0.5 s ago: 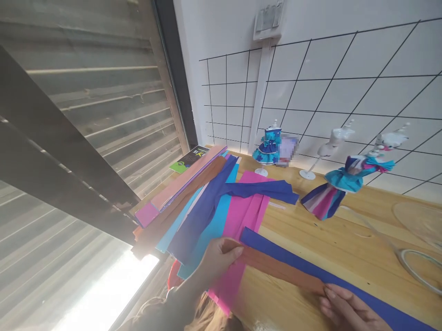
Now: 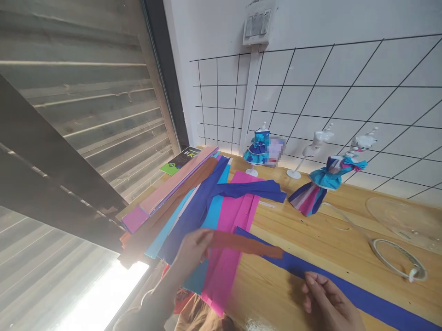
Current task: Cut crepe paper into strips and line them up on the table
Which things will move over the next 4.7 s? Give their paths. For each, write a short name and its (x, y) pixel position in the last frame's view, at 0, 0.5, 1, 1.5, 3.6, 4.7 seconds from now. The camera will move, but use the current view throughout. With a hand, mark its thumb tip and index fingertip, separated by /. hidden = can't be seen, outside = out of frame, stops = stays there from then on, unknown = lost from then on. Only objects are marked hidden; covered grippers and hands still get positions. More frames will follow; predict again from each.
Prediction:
short brown crepe paper strip: (243, 245) (186, 192) (189, 196) (193, 201) stops
pink crepe paper sheet: (230, 230) (230, 230) (230, 230) (230, 230) (216, 234) (235, 248)
left hand: (213, 231)/(214, 236) (170, 206)/(167, 202) (205, 206)/(206, 200) (217, 202)/(219, 193) (195, 222)/(191, 225) (213, 241)/(217, 234)
right hand: (306, 280)/(305, 284) (303, 280)/(298, 281) (301, 280)/(296, 282) (303, 281)/(297, 282) (260, 211)/(260, 207) (256, 220)/(255, 216)

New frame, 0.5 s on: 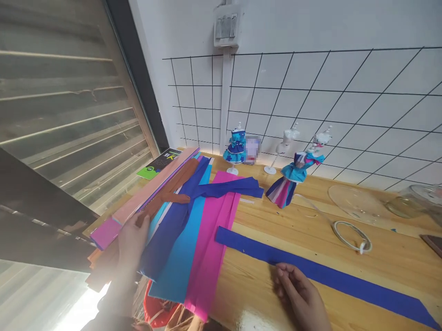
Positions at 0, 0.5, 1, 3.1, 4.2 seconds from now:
short brown crepe paper strip: (166, 197) (169, 201) (173, 206) stops
pink crepe paper sheet: (213, 237) (213, 237) (213, 237) (196, 238) (215, 250)
left hand: (147, 214)/(144, 211) (186, 210)/(187, 204) (198, 205)/(200, 195) (173, 229)/(171, 232) (195, 245)/(200, 237)
right hand: (279, 270)/(276, 271) (278, 271)/(274, 273) (279, 271)/(275, 273) (241, 209)/(240, 205) (235, 219)/(235, 215)

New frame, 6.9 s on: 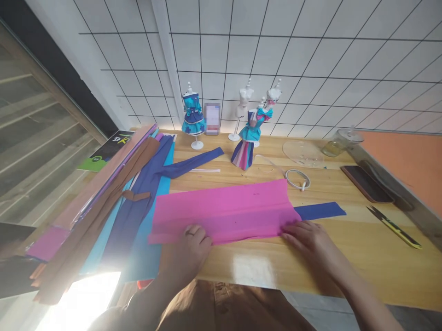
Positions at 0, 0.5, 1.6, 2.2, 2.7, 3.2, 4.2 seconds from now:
left hand: (208, 244)/(206, 249) (205, 253)/(213, 249) (200, 252)/(205, 254) (194, 254)/(202, 254) (173, 235)/(174, 239) (172, 227)/(175, 229) (160, 232)/(161, 214)
right hand: (285, 237)/(280, 230) (293, 242)/(290, 239) (289, 247)/(283, 242) (296, 247)/(295, 248) (297, 239)/(295, 238) (297, 231)/(291, 221) (298, 235)/(297, 223)

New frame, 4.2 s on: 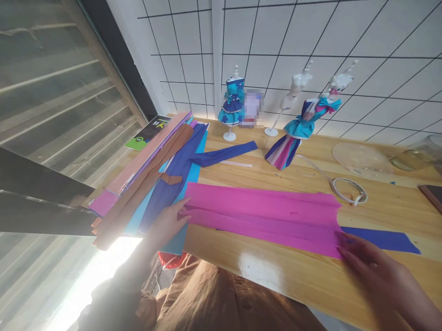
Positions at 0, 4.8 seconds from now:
pink crepe paper sheet: (259, 216) (215, 199)
left hand: (189, 214)/(191, 197) (202, 226)/(213, 218)
right hand: (341, 253)/(339, 240) (231, 227)/(242, 234)

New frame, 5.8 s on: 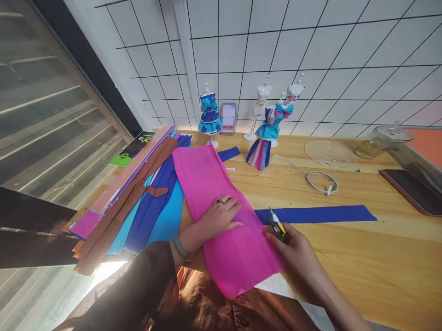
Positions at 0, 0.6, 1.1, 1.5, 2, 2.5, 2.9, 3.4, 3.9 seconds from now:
pink crepe paper sheet: (224, 219) (225, 221) (225, 217) (224, 218) (230, 221) (250, 248) (252, 249) (252, 248) (248, 250)
yellow and black thread snips: (278, 226) (343, 237) (381, 256) stops
left hand: (243, 226)/(242, 210) (243, 230)/(244, 197) unknown
right hand: (268, 233)/(268, 233) (323, 242)/(330, 252) unknown

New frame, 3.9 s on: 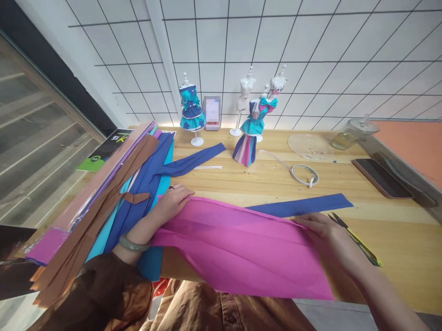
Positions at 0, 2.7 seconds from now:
pink crepe paper sheet: (238, 246) (249, 250)
left hand: (190, 197)/(194, 195) (165, 218)/(175, 210)
right hand: (303, 226)/(291, 223) (308, 240)/(294, 224)

